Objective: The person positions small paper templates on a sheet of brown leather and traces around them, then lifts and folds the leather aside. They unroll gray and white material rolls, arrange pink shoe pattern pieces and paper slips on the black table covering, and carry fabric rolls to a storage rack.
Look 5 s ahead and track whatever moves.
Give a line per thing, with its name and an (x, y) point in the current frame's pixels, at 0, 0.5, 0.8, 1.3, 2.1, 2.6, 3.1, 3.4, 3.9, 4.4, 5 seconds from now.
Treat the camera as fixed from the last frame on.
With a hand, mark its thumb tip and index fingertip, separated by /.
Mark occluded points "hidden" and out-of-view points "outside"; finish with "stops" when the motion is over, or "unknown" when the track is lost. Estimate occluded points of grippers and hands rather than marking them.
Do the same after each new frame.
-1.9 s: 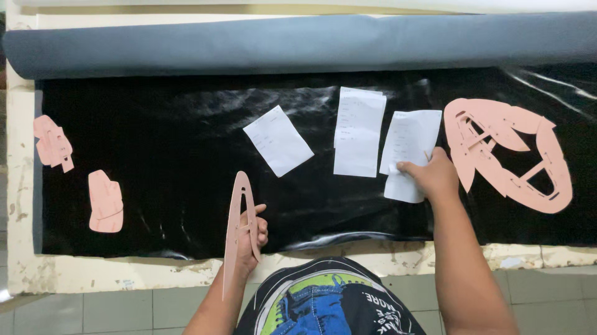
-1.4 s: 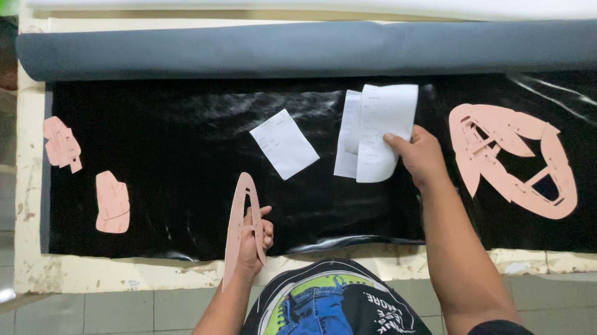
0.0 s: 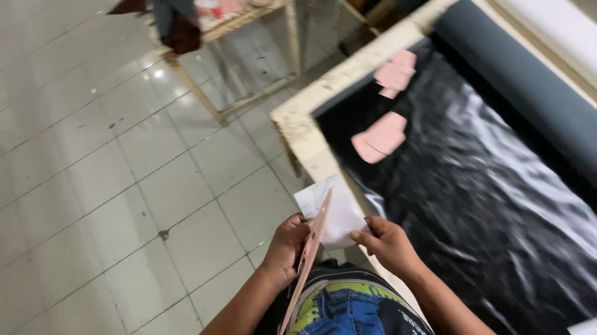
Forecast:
pink U-shaped shoe pattern: (312, 247) (281, 153) (230, 75) outside (167, 1) stops
small white paper slip: (332, 212) (257, 123) (194, 54) outside (170, 7) stops
left hand: (313, 223)/(316, 224) (247, 134)/(254, 136) (186, 61)/(190, 63) outside outside unknown
right hand: (354, 233)/(357, 237) (323, 145)/(322, 144) (334, 121)/(334, 122) (353, 148)/(361, 153) (341, 167)/(349, 166) (354, 266)/(358, 259) outside outside outside outside outside

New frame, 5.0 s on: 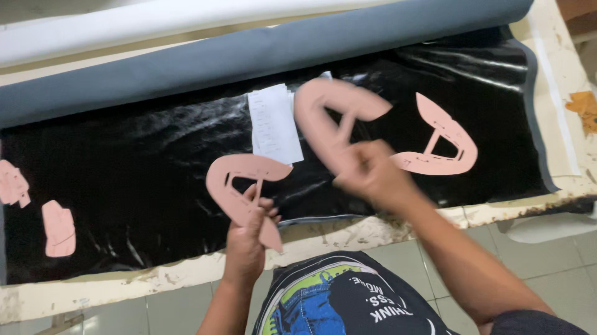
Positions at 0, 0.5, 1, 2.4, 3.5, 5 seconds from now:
pink U-shaped shoe pattern: (246, 191) (251, 215) (183, 293) outside outside outside
pink U-shaped shoe pattern: (338, 119) (253, 207) (186, 282) outside outside outside
pink U-shaped shoe pattern: (443, 143) (431, 144) (369, 98) outside outside outside
rounded pink pattern pieces: (59, 229) (59, 229) (59, 229) (61, 212) outside outside
notched pink pattern pieces: (12, 183) (12, 183) (12, 183) (12, 183) outside outside
left hand: (260, 210)/(260, 191) (261, 232)/(261, 212) (228, 290)/(218, 276) outside outside outside
right hand: (339, 184)/(352, 154) (410, 131)/(439, 104) (385, 103)/(385, 90) (49, 214)/(69, 196) outside (34, 260)/(48, 247)

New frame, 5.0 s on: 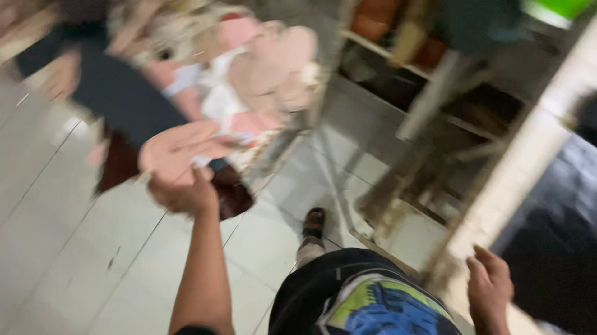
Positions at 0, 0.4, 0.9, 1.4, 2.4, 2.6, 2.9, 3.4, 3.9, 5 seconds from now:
left hand: (198, 159)/(147, 166) (416, 254)/(417, 230) (525, 328)/(540, 307) (499, 310)/(505, 284) outside outside outside outside outside outside
right hand: (473, 256)/(475, 247) outside outside outside outside outside outside outside outside outside

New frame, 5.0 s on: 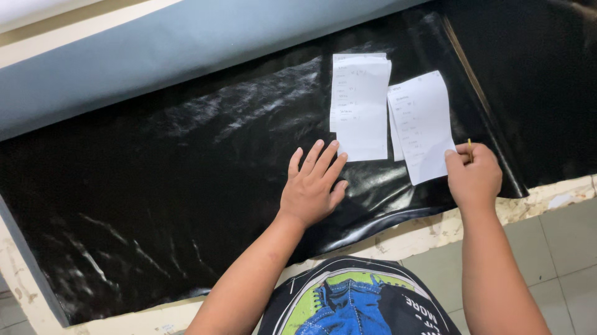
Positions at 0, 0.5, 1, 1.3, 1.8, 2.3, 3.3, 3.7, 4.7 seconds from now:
long white handwritten paper slips: (422, 128) (413, 132) (424, 142) (424, 142) (422, 142) stops
stack of white paper slips: (360, 107) (360, 107) (360, 107) (360, 107) (360, 107) (360, 107) (356, 113) (357, 116) (354, 118)
thin yellow pen refill: (470, 150) (431, 125) (447, 137) (437, 142) (442, 155) (447, 170) (450, 170) (450, 169) (445, 171)
left hand: (344, 186)/(344, 155) (344, 185)/(345, 153) (343, 184)/(343, 154) (344, 184)/(344, 154) (345, 181)/(345, 150) (341, 188)/(342, 153) (343, 167)/(334, 130) (344, 169)/(343, 142) (336, 164)/(330, 141)
right hand: (450, 151)/(460, 150) (405, 136)/(444, 103) (424, 140)/(455, 119) (425, 138)/(461, 116) (435, 153)/(450, 137) (437, 161)/(451, 144) (438, 160)/(453, 143) (438, 160)/(453, 143) (434, 167)/(447, 150)

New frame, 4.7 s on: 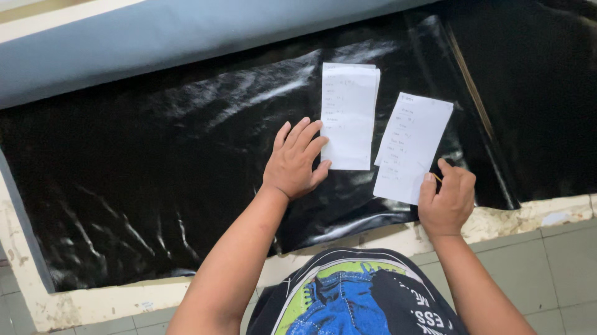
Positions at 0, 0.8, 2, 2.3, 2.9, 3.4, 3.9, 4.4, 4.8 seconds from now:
left hand: (328, 162)/(325, 139) (328, 166)/(330, 135) (327, 166)/(322, 130) (327, 167)/(321, 130) (327, 166)/(325, 131) (327, 166)/(325, 130) (325, 164)/(323, 128) stops
right hand: (427, 174)/(441, 158) (427, 177)/(442, 160) (426, 177)/(441, 160) (426, 177)/(441, 160) (426, 176)/(440, 160) (425, 176)/(440, 159) (423, 172)/(439, 155) (425, 171)/(440, 154) (447, 186)/(447, 172)

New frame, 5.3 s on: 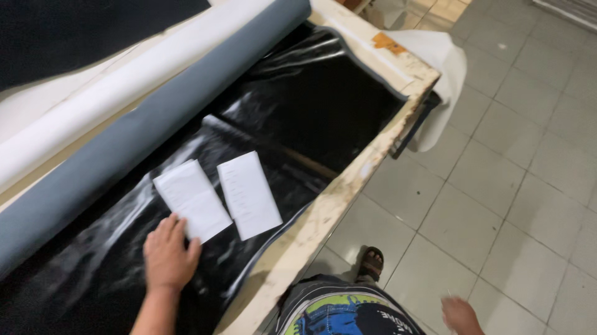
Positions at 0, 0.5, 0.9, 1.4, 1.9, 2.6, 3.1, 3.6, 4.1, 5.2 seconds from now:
left hand: (198, 239)/(183, 218) (238, 205)/(226, 199) (420, 132)/(416, 113) (467, 28)/(457, 8) outside outside outside outside outside outside
right hand: (435, 283)/(438, 287) (481, 223)/(474, 226) (484, 117)/(475, 105) outside outside outside outside outside outside outside

